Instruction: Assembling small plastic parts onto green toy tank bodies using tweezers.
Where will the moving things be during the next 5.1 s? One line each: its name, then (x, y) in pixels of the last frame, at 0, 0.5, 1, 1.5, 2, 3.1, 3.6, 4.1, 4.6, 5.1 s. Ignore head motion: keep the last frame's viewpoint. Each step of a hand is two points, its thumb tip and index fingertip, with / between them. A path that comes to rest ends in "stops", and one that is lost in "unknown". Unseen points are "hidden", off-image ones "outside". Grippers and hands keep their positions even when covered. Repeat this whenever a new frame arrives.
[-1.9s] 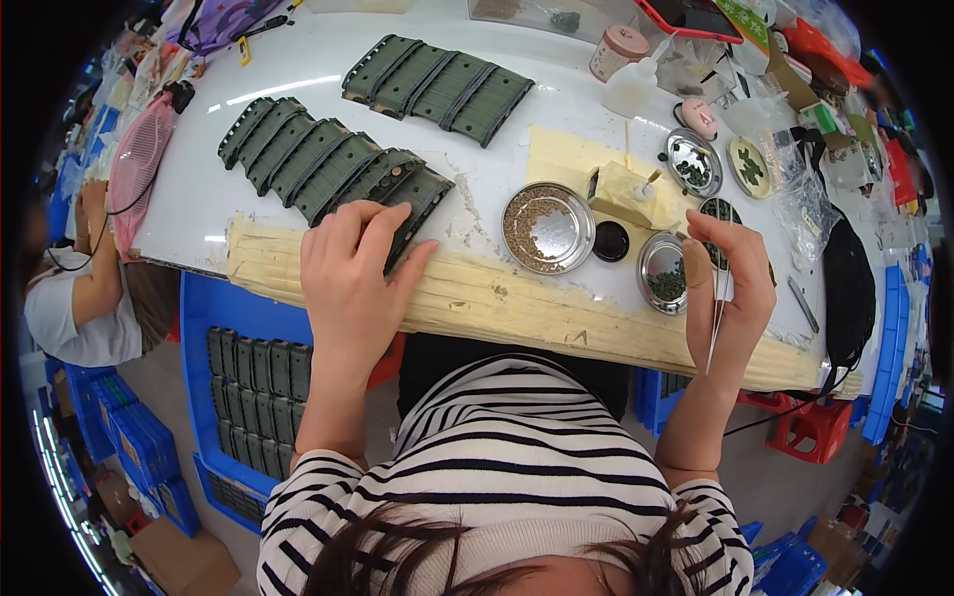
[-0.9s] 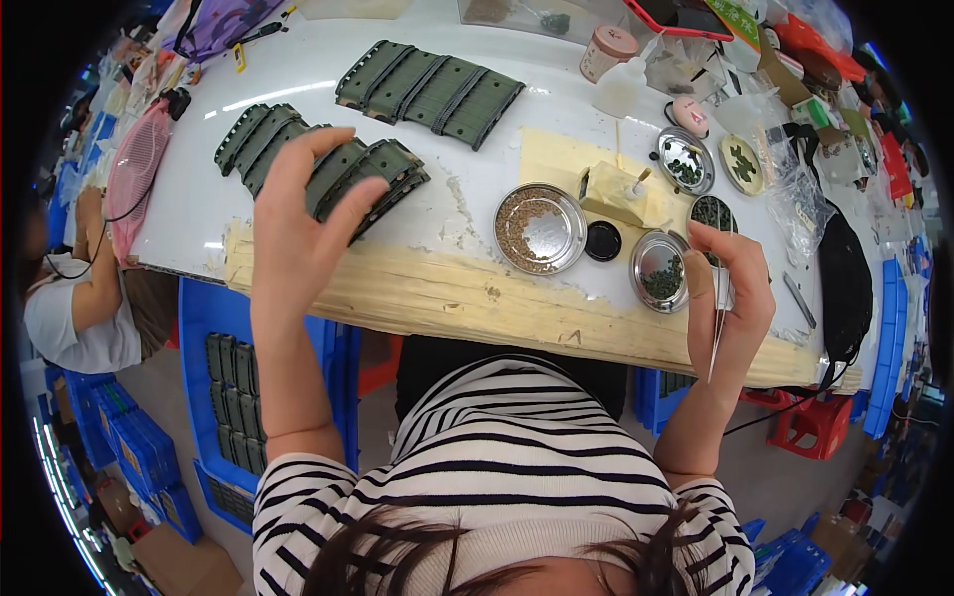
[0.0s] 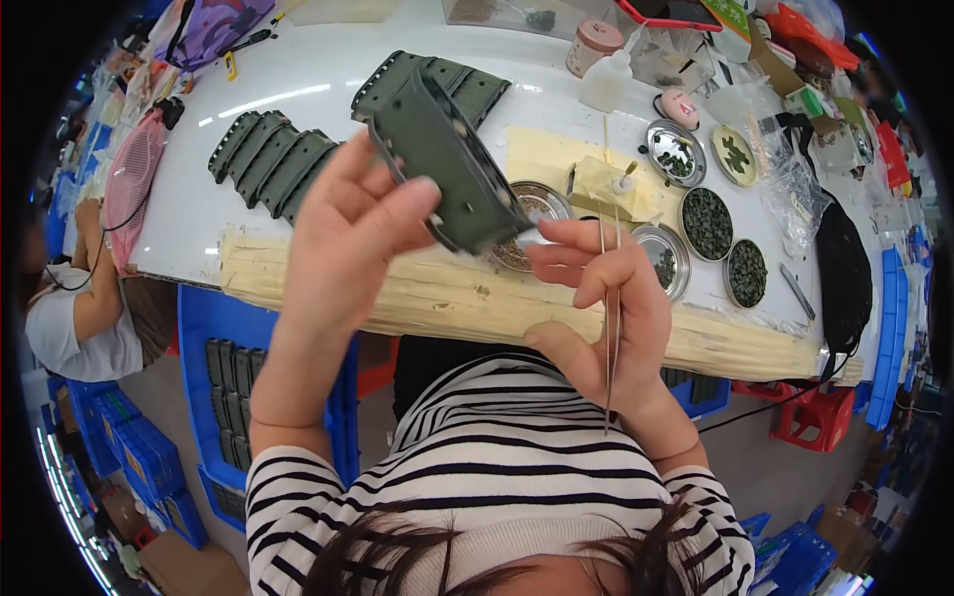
green toy tank body: (444, 161) (521, 339) (497, 314) (504, 296) (536, 301) (563, 320) (560, 315) (558, 313) (489, 276) (466, 278)
metal tweezers: (611, 325) (639, 355) (724, 304) (704, 281) (721, 282) (672, 291) (671, 292) (669, 292) (681, 264) (663, 257)
tiny green plastic part: hidden hidden hidden hidden (635, 263) (564, 298) (561, 298) (557, 295) (599, 243) (586, 242)
left hand: (420, 179)/(420, 122) (519, 377)/(521, 279) (478, 313)/(488, 245) (515, 298)/(512, 236) (533, 289)/(553, 293) (537, 271)/(560, 319) (539, 273)/(558, 319) (537, 273)/(563, 314) (506, 290)/(486, 209) (462, 264)/(480, 224)
right hand: (528, 318)/(587, 297) (582, 348)/(616, 338) (679, 273)/(675, 265) (665, 263)/(659, 266) (677, 260)/(657, 261) (636, 278)/(592, 295) (626, 282)/(587, 296) (621, 280)/(583, 294) (637, 241)/(616, 243) (614, 239)/(604, 240)

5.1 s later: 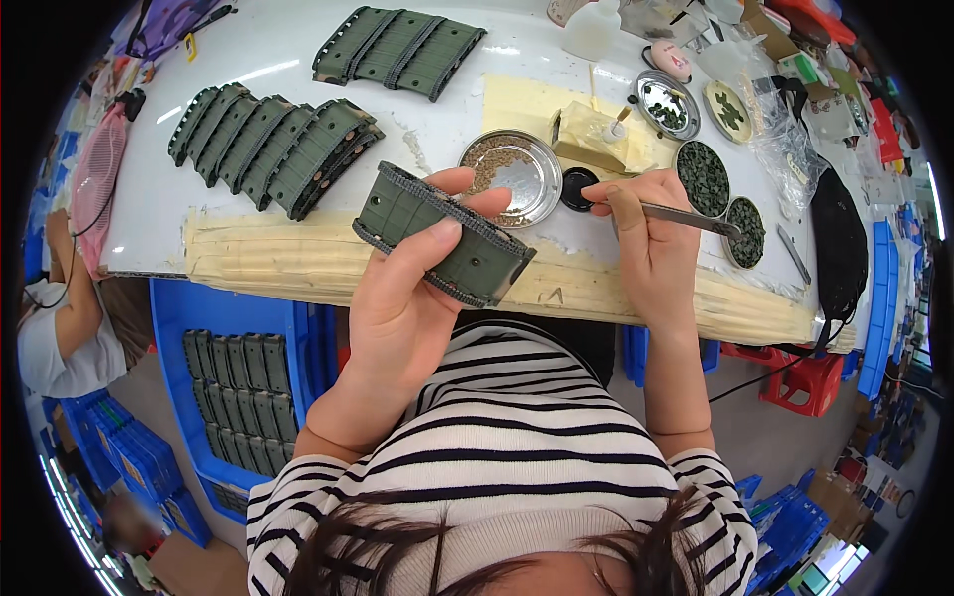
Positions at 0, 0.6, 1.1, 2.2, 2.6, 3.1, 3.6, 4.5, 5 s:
green toy tank body: (444, 237) (459, 229) (462, 230) (458, 229) (458, 229) (472, 226) (472, 228) stops
metal tweezers: (662, 213) (688, 271) (668, 257) (655, 273) (651, 289) (644, 320) (643, 319) (627, 341) (627, 341)
tiny green plastic part: (577, 197) (567, 247) (535, 238) (530, 237) (532, 241) (541, 252) (545, 250) (533, 260) (531, 260)
left hand: (439, 222)/(459, 177) (457, 214)/(468, 178) (464, 220)/(479, 184) (464, 212)/(470, 179) (463, 216)/(472, 178) (460, 216)/(486, 171) unknown
right hand: (608, 192)/(596, 194) (661, 248)/(586, 249) (627, 235)/(560, 245) (595, 245)/(557, 248) (581, 264)/(558, 250) (577, 308)/(563, 262) (577, 310)/(563, 262) (551, 345)/(545, 281) (552, 338)/(545, 280)

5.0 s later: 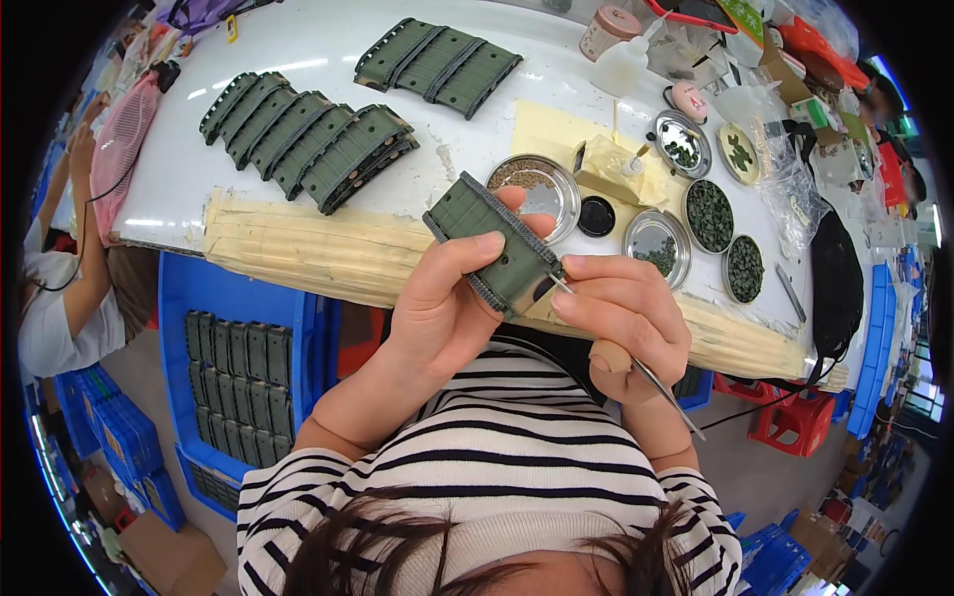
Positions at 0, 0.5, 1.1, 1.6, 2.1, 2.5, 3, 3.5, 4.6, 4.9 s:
green toy tank body: (490, 244) (425, 222) (440, 225) (450, 230) (526, 277) (527, 277) (529, 272) (478, 233) stops
metal tweezers: (630, 356) (657, 261) (595, 215) (634, 243) (641, 274) (643, 268) (642, 269) (671, 254) (644, 312) (641, 310)
tiny tan plastic part: hidden hidden hidden (520, 206) (516, 247) (515, 253) (513, 251) (593, 225) (534, 277) (532, 274)
left hand: (481, 240)/(512, 193) (415, 209)/(434, 166) (441, 221)/(403, 147) (436, 208)/(466, 210) (491, 219)/(516, 263) (493, 218)/(511, 269) (496, 222)/(518, 261) (494, 257)/(477, 167) (473, 215)/(482, 186) (472, 214)/(480, 186)
right hand: (562, 349)/(561, 294) (592, 244)/(578, 224) (542, 211)/(534, 207) (549, 224)/(537, 207) (575, 269)/(545, 249) (586, 254)/(550, 252) (586, 248)/(553, 248) (630, 223)/(614, 227) (622, 298)/(559, 282) (611, 294)/(557, 281)

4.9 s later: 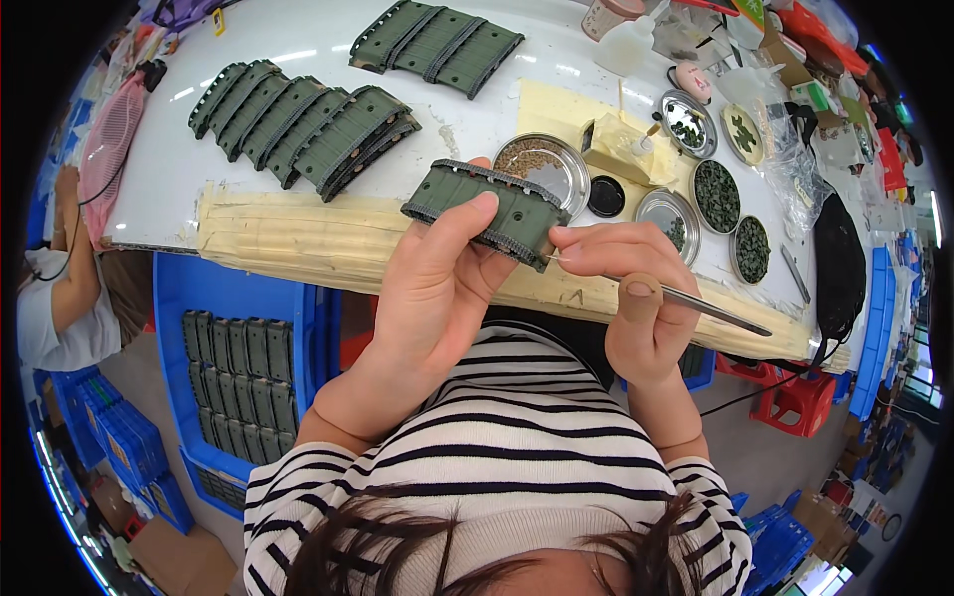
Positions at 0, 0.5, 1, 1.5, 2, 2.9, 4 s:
green toy tank body: (486, 212) (485, 212) (491, 214) (499, 220) (496, 223) (502, 146) (565, 253)
metal tweezers: (662, 292) (661, 293) (650, 326) (645, 355) (643, 364) (707, 337) (663, 321)
tiny tan plastic part: (549, 256) (549, 255) (542, 263) (547, 279) (544, 283) hidden hidden
left hand: (481, 195)/(486, 167) (475, 197)/(486, 166) (476, 199)/(493, 166) (476, 206)/(497, 162) (475, 212)/(496, 162) (410, 121)/(510, 131) (548, 263)/(520, 154)
right hand: (633, 275)/(572, 263) (599, 273)/(571, 260) (574, 304)/(559, 272) (561, 353)/(562, 291) (559, 359)/(561, 297) (736, 374)/(646, 287) (554, 312)/(650, 274)

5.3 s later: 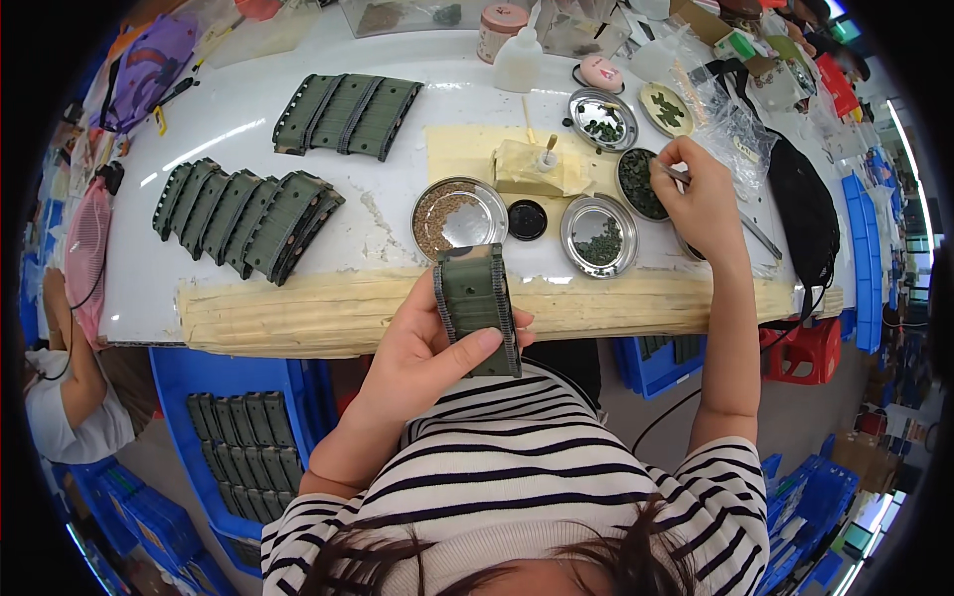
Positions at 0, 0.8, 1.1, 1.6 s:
green toy tank body: (477, 310) (495, 311) stops
metal tweezers: (715, 206) (687, 259) (650, 286) (625, 293)
left hand: (491, 336)/(487, 266) (499, 344)/(493, 270) (500, 347)/(493, 275) (499, 350)/(497, 284)
right hand: (659, 174)/(668, 167) (622, 234)/(626, 214) (575, 263)/(577, 242) (549, 277)/(549, 260)

